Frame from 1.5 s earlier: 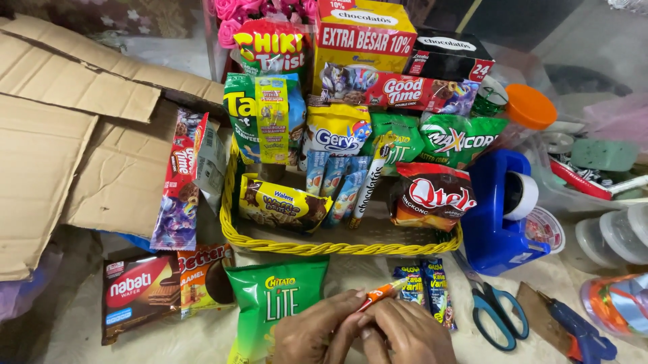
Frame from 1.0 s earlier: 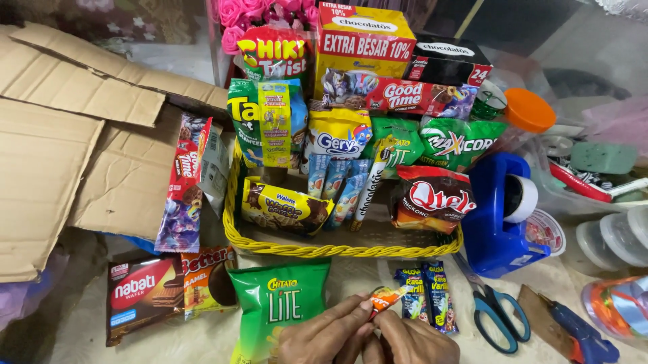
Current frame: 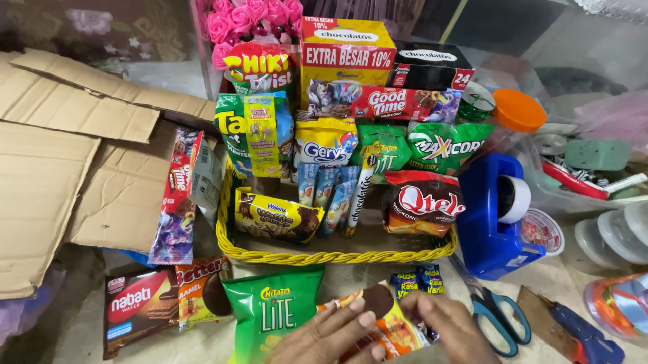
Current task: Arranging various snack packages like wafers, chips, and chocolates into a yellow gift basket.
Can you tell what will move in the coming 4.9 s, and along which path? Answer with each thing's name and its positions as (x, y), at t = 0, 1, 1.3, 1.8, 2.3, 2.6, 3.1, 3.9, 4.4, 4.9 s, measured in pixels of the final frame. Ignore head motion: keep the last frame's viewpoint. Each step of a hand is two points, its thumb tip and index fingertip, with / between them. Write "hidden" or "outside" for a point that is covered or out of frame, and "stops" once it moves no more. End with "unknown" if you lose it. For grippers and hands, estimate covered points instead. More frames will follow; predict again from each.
orange Better caramel biscuit packet: (377, 318) (370, 324) (370, 321) (367, 336) (366, 337) (415, 279) (371, 283) (363, 276) (364, 278) (365, 292)
left hand: (381, 346)/(372, 321) (354, 335)/(343, 272) (357, 333)/(340, 267) (353, 331)/(353, 325) (348, 317)/(353, 313) (335, 312)/(346, 297) (337, 305)/(342, 270) (301, 281)/(303, 255) (304, 283)/(305, 259) (321, 301)/(317, 279)
right hand: (434, 306)/(399, 309) (403, 306)/(386, 268) (393, 317)/(378, 301) (388, 315)/(379, 315) (392, 314)/(383, 315) (454, 282)/(440, 271) (390, 272)/(387, 271) (389, 270)/(384, 257) (391, 270)/(380, 249) (397, 281)/(389, 274)

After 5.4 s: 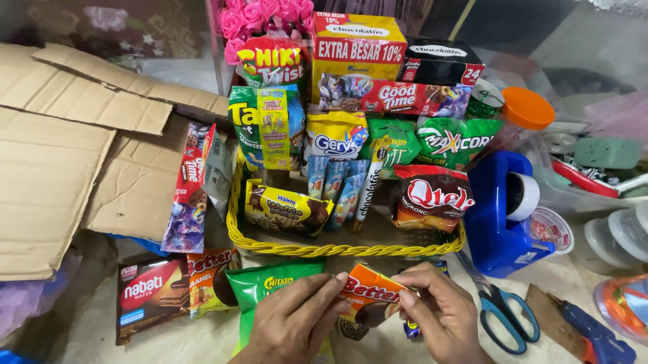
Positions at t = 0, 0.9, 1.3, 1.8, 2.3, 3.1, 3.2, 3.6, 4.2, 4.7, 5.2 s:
orange Better caramel biscuit packet: (371, 296) (371, 316) (372, 309) (375, 306) (375, 304) (369, 304) (369, 302) (367, 299) (363, 274) stops
left hand: (346, 305)/(343, 278) (332, 294)/(346, 295) (341, 311)/(350, 303) (348, 316)/(346, 298) (341, 308)/(345, 292) (343, 307)/(348, 291) (340, 303)/(344, 294) (341, 301)/(346, 288) (370, 335)/(362, 307) (351, 329)/(361, 308) (321, 302)/(315, 262)
right hand: (405, 296)/(394, 286) (409, 301)/(399, 293) (412, 297)/(400, 287) (411, 295)/(401, 286) (411, 296)/(402, 288) (400, 299)/(388, 288) (400, 299)/(393, 275) (399, 290)/(397, 290) (395, 265)/(390, 251) (478, 286)/(468, 261) (417, 327)/(415, 292)

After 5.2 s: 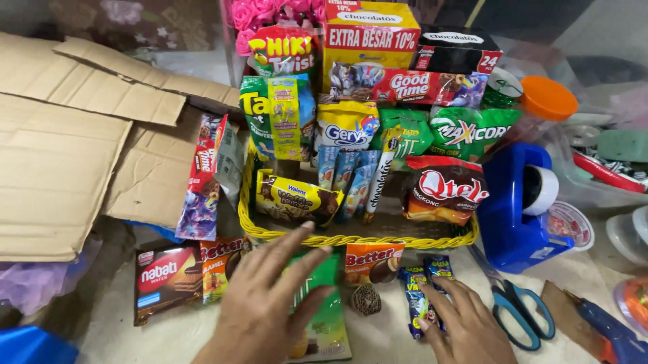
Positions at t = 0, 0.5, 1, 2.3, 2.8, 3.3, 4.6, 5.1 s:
green Chitato Lite chip bag: (312, 302) (312, 302) (346, 340) (458, 334) (448, 331) (382, 353) (379, 361) (377, 357)
left hand: (330, 293)/(324, 253) (295, 325)/(271, 271) (308, 333)/(319, 318) outside/(395, 351) outside/(395, 363) outside/(366, 360) outside outside
right hand: (426, 321)/(424, 286) (391, 334)/(385, 298) (391, 338)/(379, 295) (475, 313)/(431, 277) (441, 286)/(424, 275) (418, 362)/(414, 339) outside (411, 361)/outside

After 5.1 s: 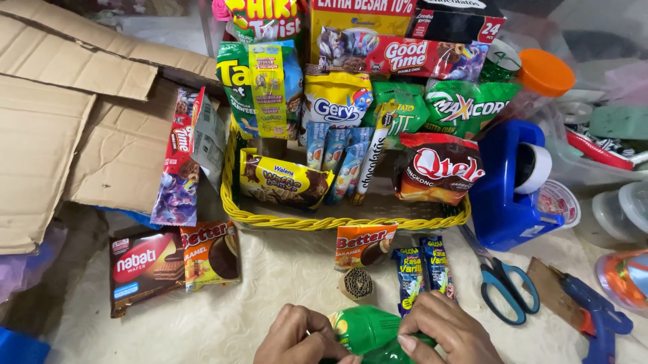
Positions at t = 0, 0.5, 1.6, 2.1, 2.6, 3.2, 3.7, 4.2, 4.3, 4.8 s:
green Chitato Lite chip bag: (371, 337) (371, 330) (369, 322) (366, 320) (321, 292) (306, 286) (304, 290) (302, 283) (304, 282) (308, 284)
left hand: (362, 354)/(344, 356) (356, 342)/(326, 352) (363, 337)/(323, 348) unknown
right hand: (403, 339)/(411, 344) (403, 334)/(415, 332) (399, 327)/(401, 329) (388, 322)/(404, 325) (325, 273)/(320, 259) (344, 282)/(331, 269) (334, 300)/(323, 288) (314, 281)/(315, 265) (322, 289)/(322, 276) (318, 305)/(318, 282)

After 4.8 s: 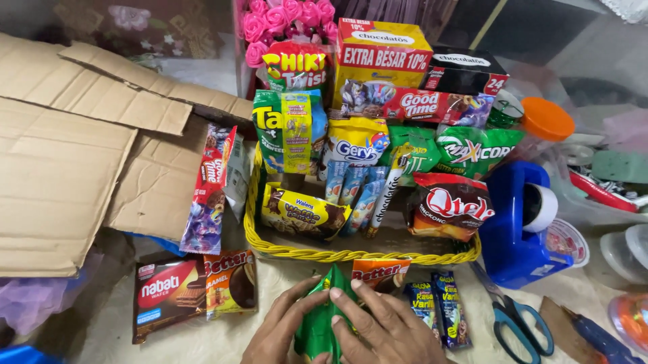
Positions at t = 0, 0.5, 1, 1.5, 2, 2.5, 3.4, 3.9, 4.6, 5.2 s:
green Chitato Lite chip bag: (326, 320) (320, 306) (329, 307) (327, 306) (334, 314) (333, 310) (334, 314) (327, 305) stops
left hand: (336, 353)/(327, 295) (314, 322)/(324, 299) (309, 329)/(320, 313) (306, 338)/(312, 332) (324, 353)/(328, 344) (325, 354)/(334, 332) (316, 323)/(340, 286) (311, 314)/(330, 289) (308, 314)/(326, 291) (314, 313)/(326, 290)
right hand: (335, 341)/(337, 318) (346, 330)/(337, 315) (356, 307)/(348, 263) (351, 289)/(340, 270) (346, 281)/(338, 272) (345, 275)/(339, 269) (350, 266)/(337, 259) (608, 246)/(597, 241) (558, 244)/(548, 245) (564, 245)/(560, 254)

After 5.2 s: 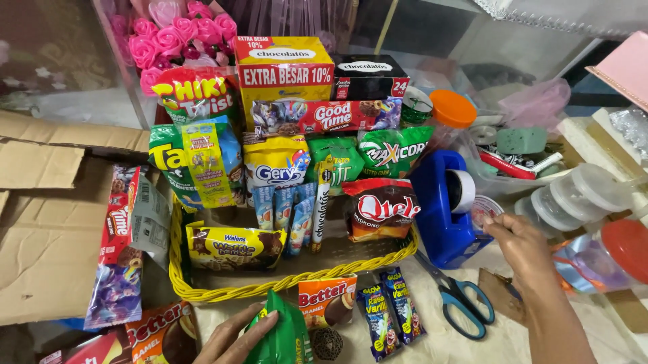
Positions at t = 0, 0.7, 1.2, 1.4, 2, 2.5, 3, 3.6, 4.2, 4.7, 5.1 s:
green Chitato Lite chip bag: (278, 334) (280, 332) (279, 331) (280, 331) (280, 332) (286, 340) (271, 359) (264, 360) (269, 360) (265, 360) (269, 355)
strip of clear tape: (478, 216) (480, 233) (484, 233) (486, 234) (486, 235) (456, 276) outside hidden hidden hidden hidden
left hand: (270, 349)/(279, 321) (270, 348)/(280, 320) (272, 350)/(282, 322) (272, 351)/(283, 323) (270, 351)/(280, 324) (270, 358)/(290, 317) outside/(278, 321) outside/(274, 314) outside/(271, 318) outside/(270, 311) outside/(270, 313)
right hand: (488, 224)/(486, 232) (488, 241)/(485, 247) (491, 246)/(485, 246) (486, 248)/(483, 254) (483, 248)/(481, 259) (474, 280)/(471, 282) (303, 363)/(312, 361) (294, 360)/(293, 362) (290, 362)/(269, 350) (271, 354)/(260, 313) (270, 353)/(246, 275)

